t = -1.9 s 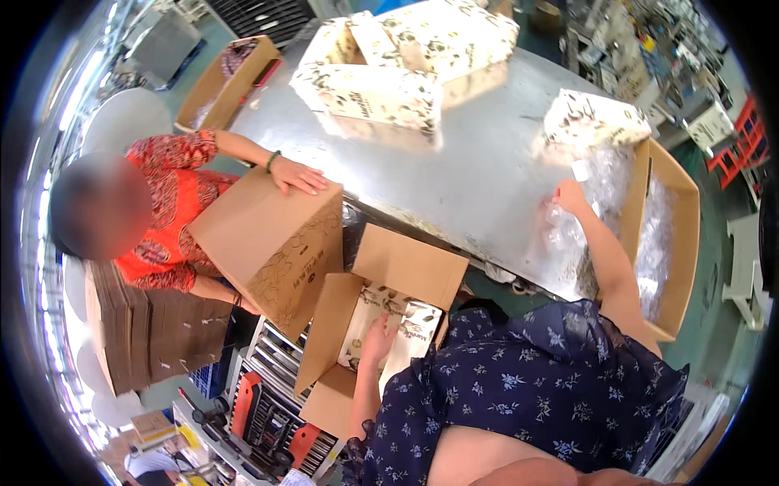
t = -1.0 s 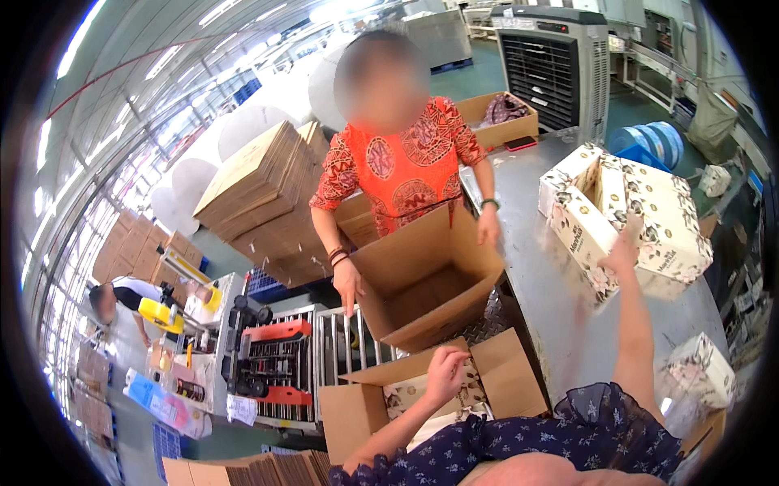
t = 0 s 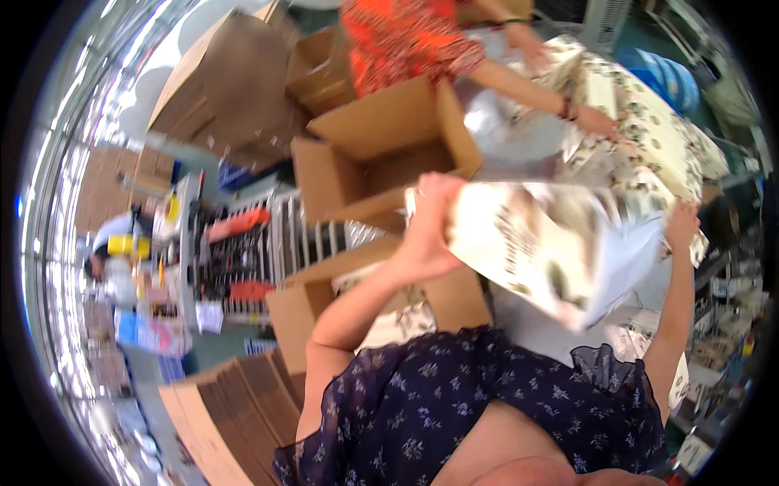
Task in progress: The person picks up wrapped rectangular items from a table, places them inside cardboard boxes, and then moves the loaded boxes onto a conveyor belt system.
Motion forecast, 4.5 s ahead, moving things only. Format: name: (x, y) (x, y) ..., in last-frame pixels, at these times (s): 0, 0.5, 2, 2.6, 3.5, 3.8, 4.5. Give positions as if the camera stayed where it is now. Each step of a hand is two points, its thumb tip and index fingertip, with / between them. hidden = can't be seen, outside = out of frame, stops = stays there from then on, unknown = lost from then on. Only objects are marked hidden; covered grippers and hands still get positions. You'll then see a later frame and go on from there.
brown cardboard box: (377, 310) (377, 310) (363, 303) (367, 287) (245, 242) (221, 249) (205, 275)
brown cardboard box: (213, 437) (213, 437) (213, 437) (213, 437) (213, 437) (213, 437) (206, 416)
floral wrapped tissue pack: (542, 243) (367, 292) (371, 303) hidden hidden hidden hidden
floral wrapped tissue pack: (657, 207) (529, 202) (360, 275) hidden hidden hidden hidden
left hand: (488, 248)/(471, 189) (366, 314)/(356, 284) (358, 366)/(371, 331) (339, 270)/(323, 253) (253, 225)/(242, 215) (245, 252)/(230, 250) (281, 311)/(263, 306)
right hand: (661, 230)/(678, 193) (582, 240)/(589, 197) (382, 301)/(391, 275) (421, 269)/(433, 251) (267, 219)/(272, 195) (236, 233)/(238, 220) (222, 417)/(219, 414)

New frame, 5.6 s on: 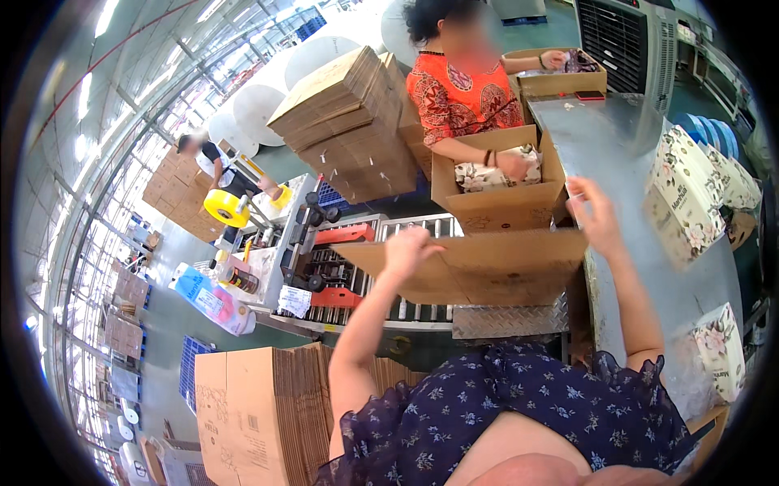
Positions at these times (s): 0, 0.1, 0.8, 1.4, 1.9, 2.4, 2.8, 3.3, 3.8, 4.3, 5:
brown cardboard box: (475, 267) (485, 272) (481, 265) (465, 278) (471, 292) (528, 281) (479, 262) (472, 297) (495, 311) (516, 326) (509, 296)
left hand: (443, 250)/(421, 246) (454, 248)/(436, 246) (398, 287)/(385, 256) (439, 323)/(440, 306) (465, 298)/(471, 283) (441, 306)/(448, 314) (387, 283)/(393, 265) (410, 293)/(387, 277) (402, 308)/(407, 313) (448, 309)/(445, 316) (571, 230)/(573, 216)
right hand: (570, 200)/(570, 180) (532, 254)/(538, 216) (548, 223)/(547, 210) (450, 309)/(434, 287) (470, 255)/(476, 234) (594, 245)/(602, 245) (583, 257)/(566, 258) (526, 280)/(534, 271) (564, 283)/(572, 270) (600, 240)/(601, 244) (655, 203)/(663, 174)

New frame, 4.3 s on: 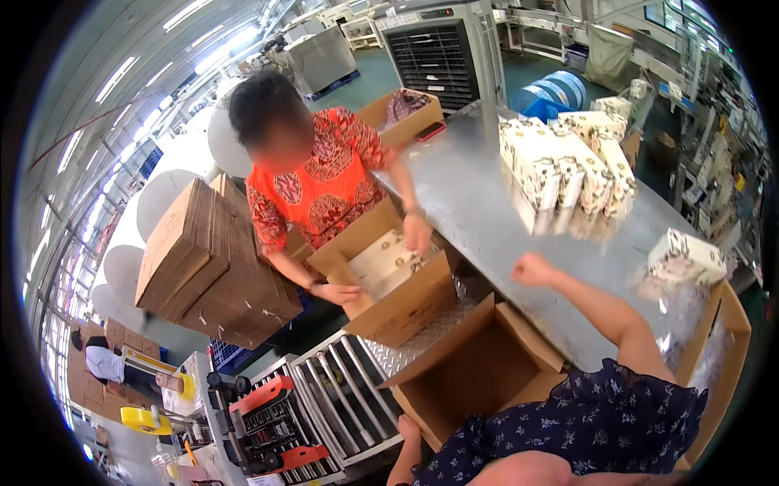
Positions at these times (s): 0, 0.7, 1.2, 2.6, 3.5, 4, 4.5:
brown cardboard box: (475, 377) (490, 342) (461, 380) stops
floral wrapped tissue pack: (527, 168) (528, 164) (553, 253) (455, 423) hidden hidden hidden
floral wrapped tissue pack: (557, 164) (557, 164) (538, 163) (450, 390) hidden hidden hidden
floral wrapped tissue pack: (589, 173) (589, 173) (589, 173) (589, 173) (540, 246) (541, 289) (356, 379)
floral wrapped tissue pack: hidden hidden hidden hidden (615, 186) (613, 206) (554, 220)
left hand: (406, 412)/(408, 418) (488, 300)/(482, 286) (555, 275)/(552, 233) (485, 412)/(476, 399) (554, 261)/(553, 217) (513, 311)/(500, 267) (402, 424)/(385, 392)
right hand: (514, 274)/(517, 275) (547, 201)/(542, 169) (540, 175)/(542, 144) (466, 397)/(444, 383) (584, 259)/(565, 220) (624, 219)/(623, 187) (573, 259)/(574, 221)

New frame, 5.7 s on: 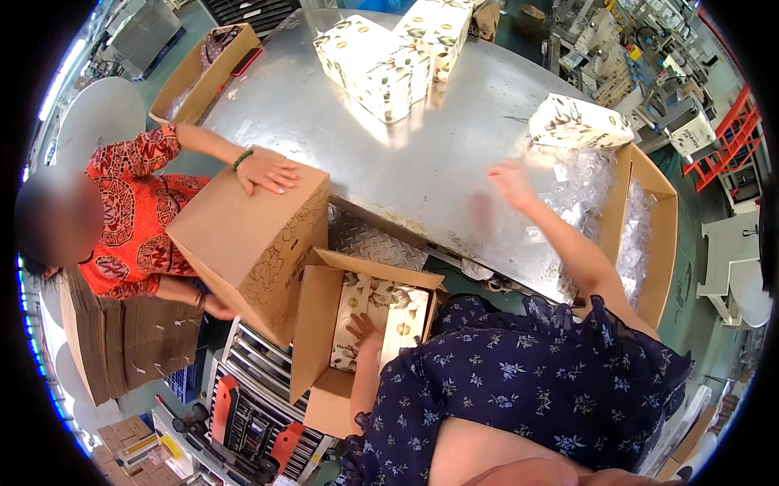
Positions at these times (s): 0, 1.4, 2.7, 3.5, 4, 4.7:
brown cardboard box: (363, 334) (363, 334) (363, 334) (363, 334) (349, 366) (343, 364)
floral wrapped tissue pack: hidden (421, 60) (372, 257) (375, 331) (366, 333) (366, 333)
floral wrapped tissue pack: hidden (458, 42) (424, 91) (336, 338) (328, 339) (328, 339)
left hand: (389, 327)/(363, 314) (321, 307)/(324, 303) (345, 317)/(278, 300) (385, 358)/(367, 349) (360, 405)/(339, 397) (379, 362)/(332, 377)
right hand: (493, 177)/(490, 174) (419, 53)/(410, 40) (431, 97)/(423, 72) (354, 318)/(335, 326) (371, 269)/(351, 235) (292, 315)/(276, 304)

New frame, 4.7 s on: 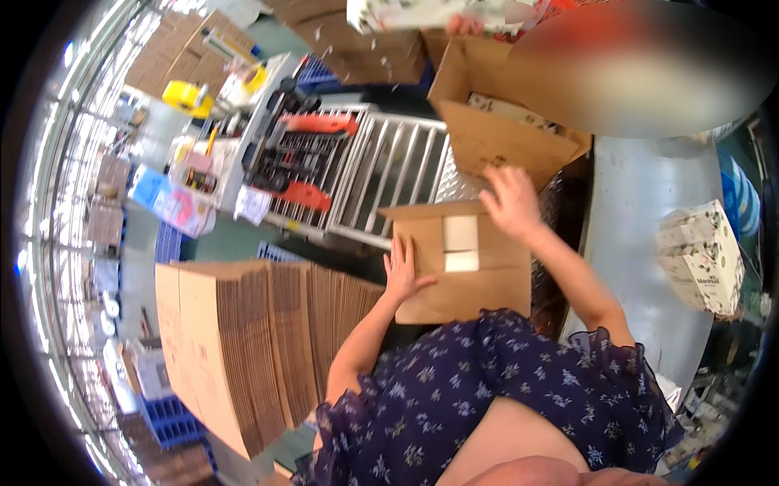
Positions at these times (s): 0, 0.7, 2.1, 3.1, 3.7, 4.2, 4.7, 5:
brown cardboard box: (463, 261) (431, 198) (259, 154) (259, 154) hidden hidden hidden hidden
brown cardboard box: (195, 346) (195, 346) (161, 316) (173, 311) (170, 298) (165, 284) (173, 265) (104, 220)
left hand: (432, 280)/(407, 238) (420, 174)/(409, 153) (348, 216)/(329, 201) (360, 236)/(349, 224) (353, 231)/(344, 220) (354, 234)/(346, 225) (358, 241)/(352, 232) (187, 253)/(162, 247)
right hand: (485, 194)/(490, 175) (498, 226)/(527, 222) (239, 332)/(206, 317) (234, 333)/(218, 323) (231, 326)/(219, 317) (237, 322)/(226, 315) (220, 292)/(211, 282) (335, 158)/(335, 137)

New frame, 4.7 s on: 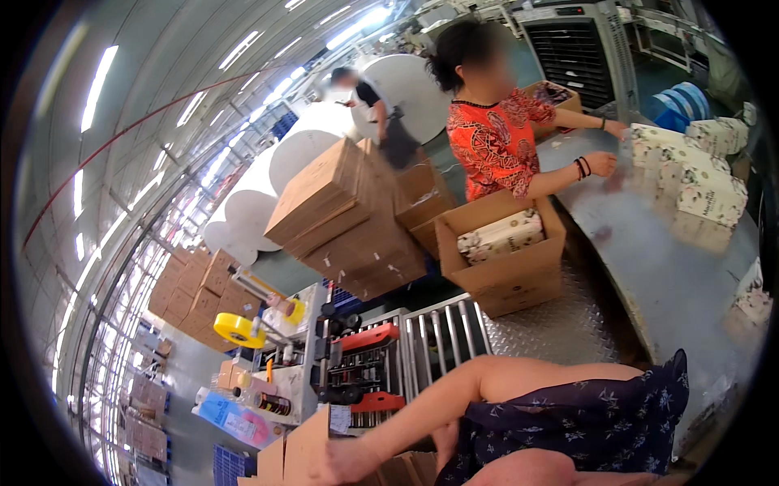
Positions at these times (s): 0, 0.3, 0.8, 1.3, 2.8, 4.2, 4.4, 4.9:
brown cardboard box: (296, 452) (255, 369) (482, 260) (542, 327) (526, 320) (522, 344) (538, 355) (515, 359)
left hand: (450, 410)/(441, 406) (306, 442)/(276, 440) (318, 312)/(291, 311) (472, 332)/(458, 334) (534, 394)/(525, 391) (457, 379)/(457, 357) (536, 372)/(522, 345) (424, 375)/(423, 370)
right hand: (337, 484)/(325, 476) (428, 323)/(419, 311) (582, 268)/(577, 262) (590, 303)/(596, 279) (511, 351)/(492, 335) (607, 262)/(594, 280) (571, 301)/(581, 282) (593, 299)/(600, 288)

